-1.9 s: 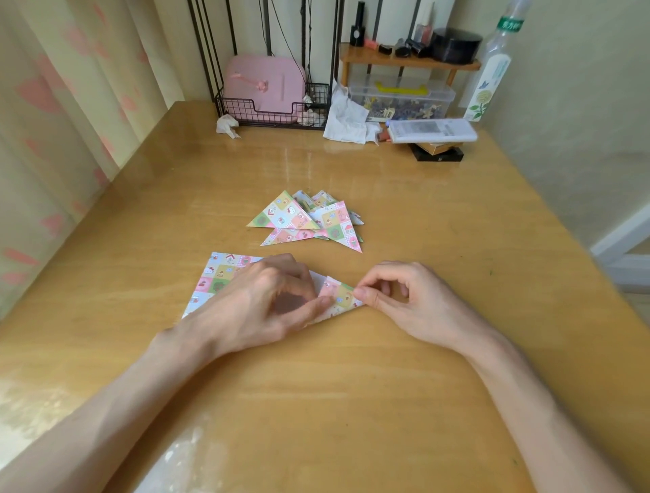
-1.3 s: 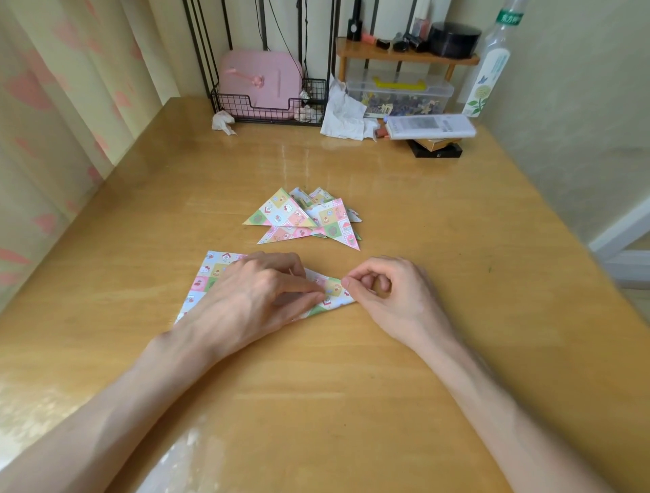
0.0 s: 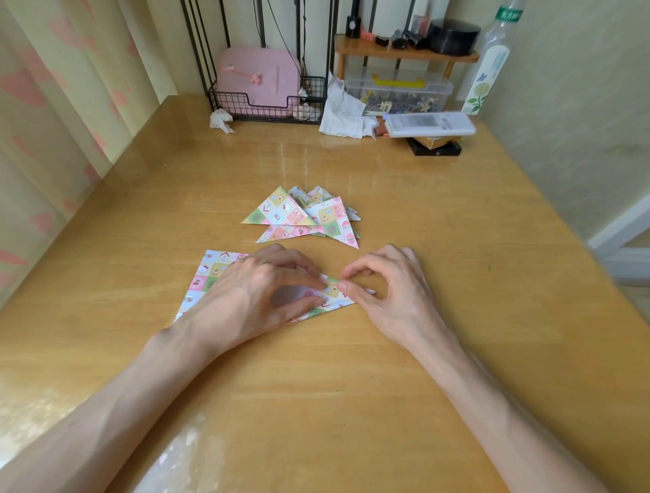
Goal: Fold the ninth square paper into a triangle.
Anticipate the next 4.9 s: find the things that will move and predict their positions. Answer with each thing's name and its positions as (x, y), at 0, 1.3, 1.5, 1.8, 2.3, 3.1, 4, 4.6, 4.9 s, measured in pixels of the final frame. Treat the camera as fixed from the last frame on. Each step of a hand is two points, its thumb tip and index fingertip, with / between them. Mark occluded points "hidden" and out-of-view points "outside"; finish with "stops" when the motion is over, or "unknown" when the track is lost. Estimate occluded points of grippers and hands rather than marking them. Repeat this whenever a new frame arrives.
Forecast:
left hand: (322, 300)/(326, 287) (319, 299)/(326, 287) (320, 298)/(325, 287) (320, 298)/(325, 288) (320, 300)/(325, 287) (321, 300)/(327, 287) (319, 298)/(325, 286) (318, 299)/(325, 286) (316, 316)/(326, 287)
right hand: (339, 284)/(343, 275) (370, 279)/(373, 249) (384, 256)/(382, 238) (354, 277)/(363, 250) (351, 280)/(359, 253) (342, 282)/(352, 255) (328, 296)/(347, 256) (322, 300)/(342, 256) (320, 300)/(340, 254)

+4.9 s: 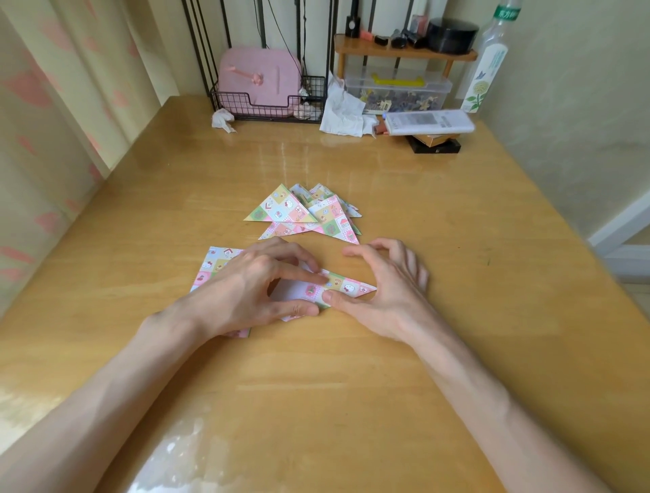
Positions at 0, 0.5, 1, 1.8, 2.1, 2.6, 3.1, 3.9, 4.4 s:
patterned origami paper with white back: (318, 290) (315, 289) (312, 288) (299, 290) (299, 291) (302, 292) (312, 287) (319, 288) (322, 293)
left hand: (319, 310)/(328, 282) (310, 317)/(327, 278) (305, 319)/(327, 263) (299, 322)/(311, 300) (294, 332)/(312, 298) (283, 353)/(313, 299) (305, 323)/(312, 299) (312, 312)/(317, 295) (310, 311)/(328, 291)
right hand: (322, 294)/(342, 250) (316, 299)/(342, 250) (307, 302)/(341, 244) (300, 306)/(324, 302) (283, 311)/(321, 306) (276, 312)/(318, 302) (296, 308)/(331, 282) (322, 295)/(361, 232) (345, 282)/(379, 229)

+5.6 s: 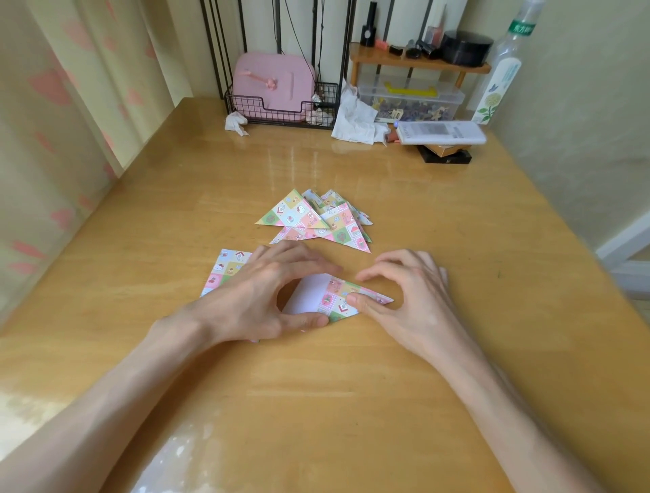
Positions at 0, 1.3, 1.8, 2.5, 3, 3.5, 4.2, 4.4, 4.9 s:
patterned origami paper with white back: (330, 299) (343, 285) (351, 274) (345, 286) stops
left hand: (329, 317)/(341, 273) (298, 266)/(335, 250) (332, 292)/(335, 288) (344, 316)/(340, 313) (348, 307)/(335, 308) (350, 309)/(336, 307) (348, 312)/(338, 309) stops
right hand: (345, 298)/(357, 280) (363, 277)/(380, 229) (368, 268)/(389, 226) (352, 300)/(350, 290) (361, 301)/(355, 294) (354, 313)/(353, 297) (356, 306)/(352, 295) (359, 301)/(354, 295) (350, 313)/(349, 294)

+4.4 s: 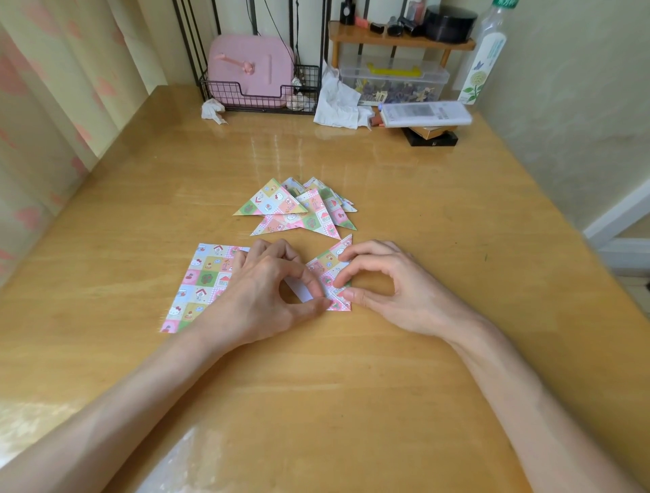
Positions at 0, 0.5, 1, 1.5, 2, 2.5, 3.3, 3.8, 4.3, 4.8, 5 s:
left hand: (333, 303)/(323, 299) (329, 305)/(320, 296) (326, 306)/(317, 299) (317, 304)/(317, 297) (304, 311)/(317, 293) (304, 315)/(313, 289) (312, 304)/(314, 286) (332, 300)/(310, 287) (335, 304)/(309, 288) (318, 298)/(326, 291) (317, 304)/(334, 297)
right hand: (343, 291)/(338, 285) (334, 303)/(333, 284) (329, 302)/(331, 286) (317, 304)/(327, 288) (306, 305)/(324, 287) (302, 304)/(324, 287) (325, 303)/(329, 285) (332, 305)/(327, 280) (343, 306)/(327, 276) (341, 273)/(343, 257) (330, 280)/(341, 249)

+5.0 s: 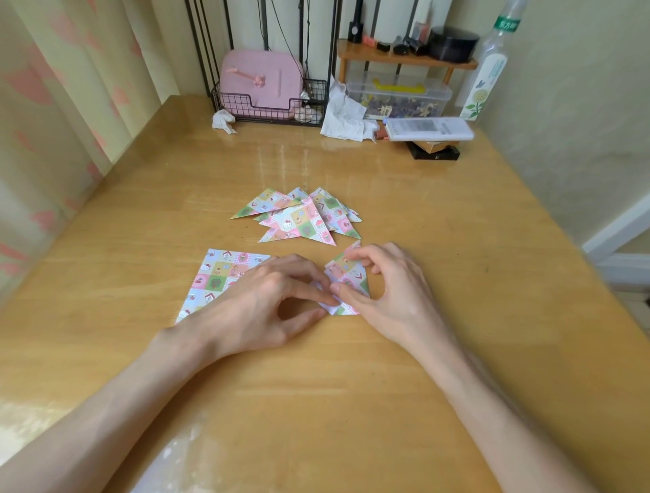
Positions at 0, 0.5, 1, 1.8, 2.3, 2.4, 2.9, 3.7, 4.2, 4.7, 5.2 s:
patterned origami paper with white back: (344, 281) (348, 280) (343, 277) (334, 275) stops
left hand: (323, 311)/(339, 304) (324, 311)/(337, 294) (319, 302)/(327, 304) (320, 308)/(330, 305) (326, 284)/(299, 298) (325, 283)/(292, 297) (325, 281)/(287, 296) (324, 285)/(289, 296) (327, 287)/(286, 294) (328, 289)/(298, 274) (331, 288)/(324, 273)
right hand: (336, 288)/(346, 258) (370, 265)/(372, 269) (369, 270)/(366, 253) (354, 312)/(356, 308) (355, 298)/(363, 300) (355, 296)/(365, 300) (351, 291)/(368, 300) (347, 289)/(367, 300) (347, 289)/(369, 299) (349, 288)/(363, 282) (349, 290)/(357, 290)

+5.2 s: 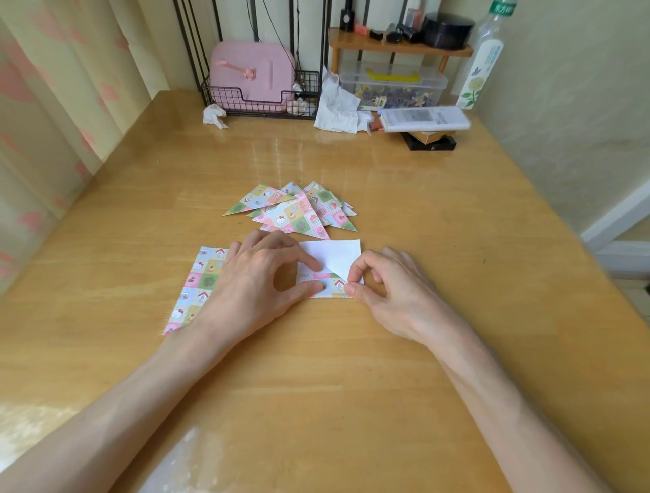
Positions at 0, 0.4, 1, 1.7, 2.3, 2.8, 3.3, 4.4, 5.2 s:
left hand: (326, 284)/(318, 268) (325, 286)/(318, 267) (322, 288)/(319, 283) (310, 292)/(316, 282) (301, 296)/(315, 284) (292, 293)/(316, 284) (289, 303)/(313, 284) (327, 288)/(312, 280) (326, 290)/(313, 281)
right hand: (345, 285)/(353, 286) (331, 286)/(353, 283) (320, 287)/(340, 292) (310, 289)/(341, 294) (301, 290)/(340, 292) (297, 292)/(341, 292) (299, 290)/(335, 283) (328, 289)/(358, 237) (343, 289)/(355, 255)

